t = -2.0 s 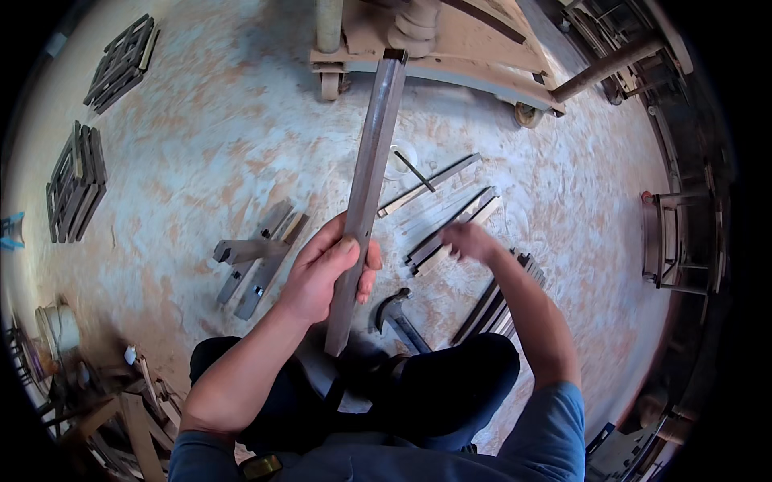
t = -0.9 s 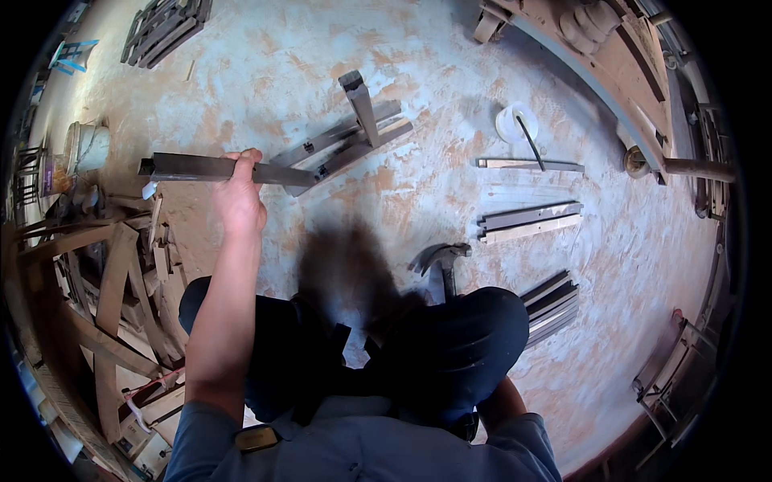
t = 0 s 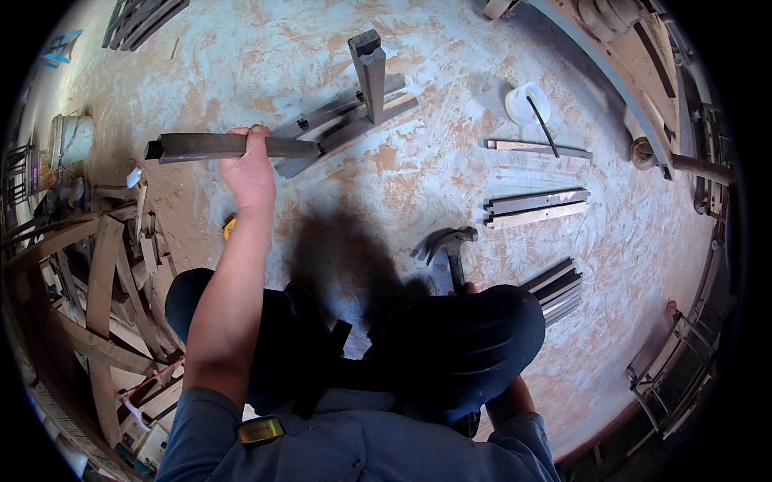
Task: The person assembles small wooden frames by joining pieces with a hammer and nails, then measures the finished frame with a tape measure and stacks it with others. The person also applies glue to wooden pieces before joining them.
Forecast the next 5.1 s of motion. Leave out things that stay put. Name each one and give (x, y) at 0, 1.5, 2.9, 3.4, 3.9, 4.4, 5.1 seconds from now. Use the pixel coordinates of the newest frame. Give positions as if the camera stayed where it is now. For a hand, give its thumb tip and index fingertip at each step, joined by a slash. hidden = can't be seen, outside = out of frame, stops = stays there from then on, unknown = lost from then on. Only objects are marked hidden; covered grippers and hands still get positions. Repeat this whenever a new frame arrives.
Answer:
dark wooden crossbar with tenons: (235, 147) (291, 153) hidden (277, 158) (287, 150) (351, 211) (203, 109)
dark wooden crossbar with tenons: (372, 82) (372, 82) (372, 82) (372, 82) (372, 82) (429, 178) (306, 52)
curved grooved wooden rail: (347, 134) (347, 134) (347, 134) (347, 134) (347, 134) (342, 143) outside
claw hammer with black handle: (456, 268) (243, 168) (250, 166) (265, 159) (267, 179) (359, 402) (657, 158)
left hand: (259, 128)/(257, 135) (311, 141)/(299, 132) (292, 157)/(296, 133) (305, 158)/(306, 139) (296, 151)/(296, 134) (357, 186)/(359, 195) (232, 96)/(223, 96)
right hand: (454, 306)/(457, 305) (337, 233)/(379, 195) (334, 225)/(397, 178) (339, 208)/(398, 164) (332, 222)/(396, 192) (423, 383)/(460, 368) (634, 173)/(589, 178)

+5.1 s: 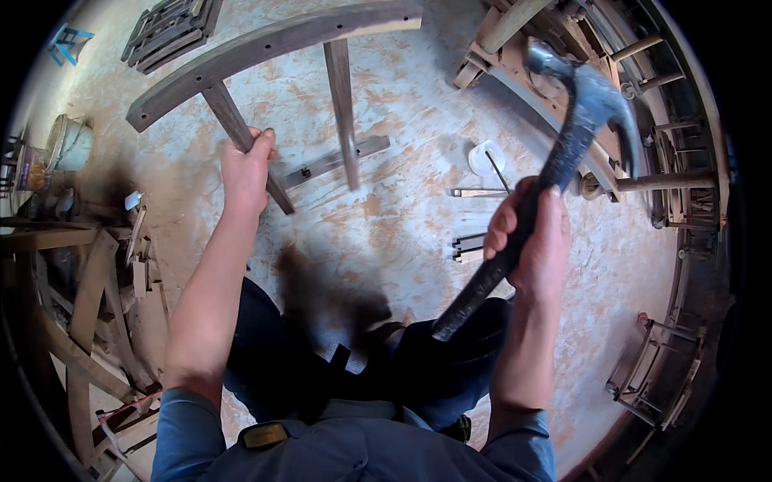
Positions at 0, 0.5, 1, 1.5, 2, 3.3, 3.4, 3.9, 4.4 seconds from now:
dark wooden crossbar with tenons: (246, 142) (272, 132) (277, 132) (278, 131) (285, 143) (284, 145) (286, 145) (301, 153) (290, 147)
dark wooden crossbar with tenons: (344, 114) (355, 100) (358, 107) (358, 108) (363, 117) (364, 118) (366, 119) (370, 123) (362, 104)
curved grooved wooden rail: (268, 42) (286, 61) (296, 69) (297, 68) (317, 85) (305, 92) (307, 91) (316, 95) (325, 80)
wooden rail with two mortises: (330, 161) (330, 161) (330, 161) (330, 161) (330, 161) (330, 161) (330, 161) (330, 161) (298, 181)
claw hammer with black handle: (557, 169) (508, 180) (510, 188) (504, 187) (483, 116) (465, 103) (464, 104) (461, 100) (402, 173)
left hand: (271, 137)/(263, 135) (290, 124)/(280, 123) (297, 126)/(289, 126) (297, 123)/(290, 126) (299, 135)/(293, 137) (305, 141)/(298, 146) (310, 143)/(301, 144) (258, 172)/(230, 129) (257, 142)/(220, 132)
right hand: (546, 181)/(520, 191) (501, 189)/(481, 202) (508, 197)/(483, 210) (497, 200)/(476, 211) (475, 151)/(484, 154) (454, 115)/(480, 137) (454, 116)/(478, 139) (452, 113)/(470, 134) (418, 203)/(433, 203)

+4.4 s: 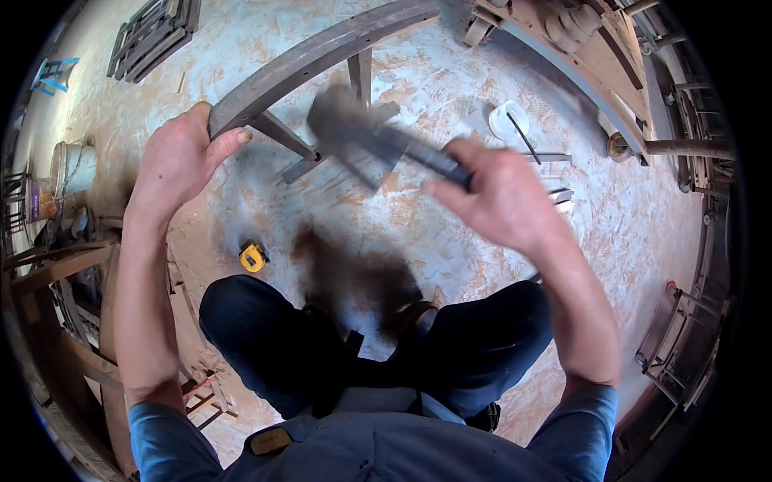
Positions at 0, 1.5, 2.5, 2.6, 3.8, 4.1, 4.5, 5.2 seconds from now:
dark wooden crossbar with tenons: (361, 75) (372, 78) (373, 82) (372, 82) (351, 86) (352, 89) (351, 92) (361, 92)
curved grooved wooden rail: (311, 54) (307, 45) (305, 54) (304, 53) (305, 68) (300, 77) (302, 78) (322, 70)
wooden rail with two mortises: (308, 165) (367, 127) (359, 131) (359, 130) (330, 134) (332, 137) stops
claw hammer with black handle: (416, 151) (333, 197) (311, 207) (313, 205) (457, 4) (409, 41) (422, 18) (447, 32)
left hand: (245, 136)/(206, 132) (233, 134)/(200, 136) (238, 135)/(207, 133) (239, 135)/(207, 133) (241, 153)/(209, 153) (249, 149)/(217, 148) (254, 149)/(222, 147) (265, 144)/(230, 142)
right hand: (438, 186)/(456, 183) (336, 199)/(337, 191) (326, 223)/(328, 214) (327, 222)/(329, 214) (467, 90)/(489, 52) (441, 78)/(482, 81) (446, 59)/(488, 67) (452, 69)/(494, 76)

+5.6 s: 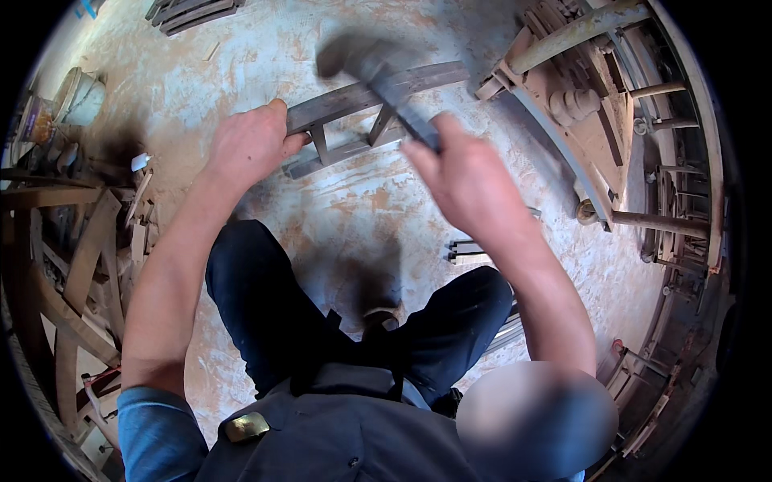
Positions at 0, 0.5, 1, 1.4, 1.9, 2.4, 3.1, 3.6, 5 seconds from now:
curved grooved wooden rail: (356, 98) (366, 92) (342, 96) (357, 99) (375, 94) (381, 87) (380, 90) (361, 99) (363, 100)
claw hammer with black handle: (410, 118) (386, 120) (387, 94) (376, 120) (457, 105) (479, 83) (456, 103) (418, 127) (467, 93)
left hand: (298, 139)/(269, 128) (298, 142)/(270, 130) (298, 143)/(269, 129) (298, 144)/(272, 129) (315, 134)/(287, 110) (363, 109)/(338, 95) (362, 109)/(341, 77) (292, 150)/(267, 134) (292, 148)/(267, 135)
right hand: (407, 146)/(439, 146) (398, 155)/(429, 151) (388, 148)/(422, 145) (387, 163)/(418, 158) (460, 135)/(483, 147) (478, 120)/(499, 133) (460, 136)/(483, 146) (426, 161)/(453, 164) (470, 126)/(492, 141)

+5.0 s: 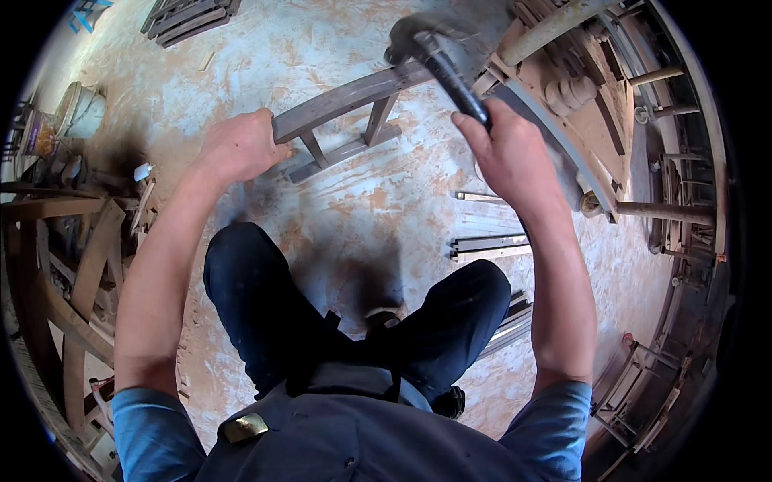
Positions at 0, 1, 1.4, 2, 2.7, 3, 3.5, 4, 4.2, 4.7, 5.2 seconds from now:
dark wooden crossbar with tenons: (314, 148) (316, 141) (302, 118) (342, 212) (315, 198) stops
dark wooden crossbar with tenons: (379, 118) (382, 113) (366, 91) (403, 192) (368, 203) stops
curved grooved wooden rail: (341, 99) (352, 84) (320, 50) (406, 261) (339, 269) (342, 264) stops
wooden rail with two mortises: (345, 152) (344, 154) (345, 149) (349, 151) (350, 134) stops
claw hammer with black handle: (456, 87) (416, 197) (404, 252) (418, 242) (439, 236) (433, 241) (418, 234) stops
yellow tape measure: hidden (244, 238) (244, 238) (244, 238) (244, 238) (244, 238) (244, 238) (244, 243) (259, 276) (281, 290) (239, 306)
left hand: (286, 151)/(262, 139) (285, 139)/(263, 116) (269, 95)/(248, 86) (346, 302)/(326, 281) (293, 274)/(290, 259) (299, 270)/(293, 254) (244, 240)/(250, 211) (247, 257)/(244, 235) (254, 270)/(267, 264) (284, 302)/(290, 283) (246, 307)/(246, 309)
right hand: (459, 119)/(485, 134) (414, 217)/(432, 214) (402, 262)/(416, 260) (448, 266)/(452, 255) (435, 256)/(451, 257) (430, 263)/(444, 261) (450, 211)/(449, 211) (337, 313)/(342, 308) (303, 297)/(307, 295) (290, 291)/(289, 292) (431, 170)/(424, 174)

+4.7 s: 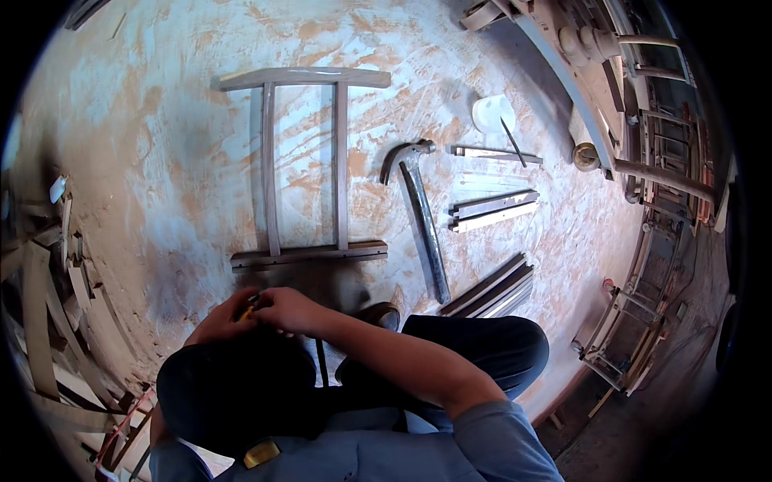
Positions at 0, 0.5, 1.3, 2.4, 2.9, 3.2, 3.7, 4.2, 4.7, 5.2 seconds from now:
yellow tape measure: (246, 312) (200, 330) (213, 322) (214, 323) (218, 315) (219, 314) (218, 313) (218, 314) (204, 299) (175, 245)
left hand: (253, 322)/(254, 292) (208, 325)/(209, 327) (221, 315)/(222, 318) (223, 307)/(224, 309) (226, 292)/(229, 296) (225, 290)/(227, 295) (224, 289)/(227, 294) (225, 289)/(227, 293) (202, 269)/(211, 273) (194, 244)/(179, 235)
right hand: (258, 311)/(256, 310) (429, 122)/(419, 128) (316, 160)/(311, 170) (346, 172)/(345, 180) (367, 180)/(367, 183) (371, 181)/(370, 185) (370, 181)/(369, 187) (372, 180)/(369, 186) (390, 182)/(387, 188) (442, 204)/(436, 210)

